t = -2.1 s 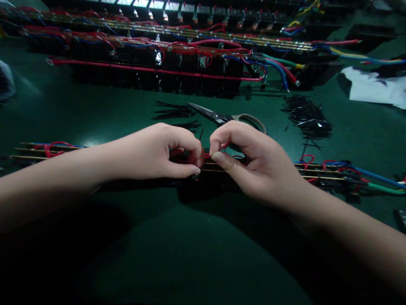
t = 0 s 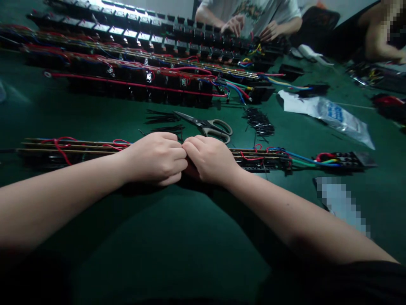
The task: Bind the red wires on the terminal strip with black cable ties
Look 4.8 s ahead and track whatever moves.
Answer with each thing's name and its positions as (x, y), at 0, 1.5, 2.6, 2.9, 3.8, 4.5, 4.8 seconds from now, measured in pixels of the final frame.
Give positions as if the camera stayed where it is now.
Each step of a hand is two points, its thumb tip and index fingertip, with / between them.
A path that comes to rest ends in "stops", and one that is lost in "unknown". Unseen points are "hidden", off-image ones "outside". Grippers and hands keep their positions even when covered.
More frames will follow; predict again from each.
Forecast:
long black terminal strip with brass rails and red wires: (187, 159) (187, 158) (187, 154) (189, 153) (186, 157) (203, 158) (220, 160)
black cable tie: hidden (165, 127) (174, 128) (184, 138) (191, 143) (191, 150) (193, 151)
left hand: (183, 164)/(171, 168) (160, 132)/(159, 135) (167, 133)/(163, 138) (176, 138)/(174, 147) (162, 157)/(160, 149) (163, 154)/(163, 152) (163, 159)/(160, 150)
right hand: (182, 156)/(181, 154) (184, 158)/(183, 152) (195, 139)/(193, 140) (195, 138)/(192, 142) (195, 142)/(188, 145) (193, 157)/(185, 155) (194, 156)/(189, 154)

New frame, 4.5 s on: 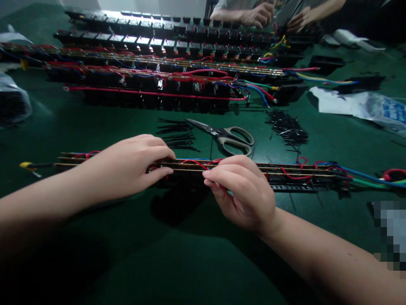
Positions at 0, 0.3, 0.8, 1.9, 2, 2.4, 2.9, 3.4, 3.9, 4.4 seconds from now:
long black terminal strip with brass rails and red wires: (219, 175) (239, 178) (258, 183) stops
black cable tie: (206, 173) (208, 175) (206, 189) (197, 170) (196, 170) (197, 172) (198, 169) (200, 174) (201, 175) (201, 180)
left hand: (173, 170)/(174, 166) (173, 175)/(170, 163) (186, 177)/(182, 173) (182, 166)/(179, 172) (183, 165)/(178, 173) (182, 166)/(178, 176) (183, 168)/(182, 174) (183, 169)/(183, 179) (186, 173)/(187, 169) (180, 181)/(183, 174)
right hand: (208, 181)/(198, 181) (209, 181)/(203, 180) (204, 197)/(202, 195) (201, 176)/(203, 178) (200, 177)/(202, 181) (202, 177)/(201, 181) (205, 173)/(205, 176) (203, 179)/(203, 182) (205, 179)/(206, 182) (204, 186)/(205, 192)

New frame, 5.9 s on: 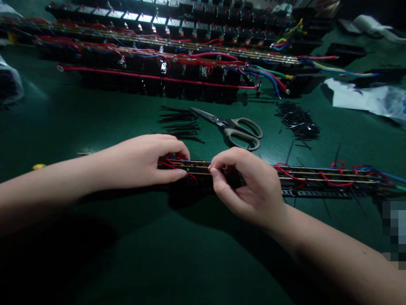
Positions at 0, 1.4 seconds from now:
black cable tie: (205, 168) (198, 172)
right hand: (214, 169)/(211, 175) (201, 172)/(201, 179)

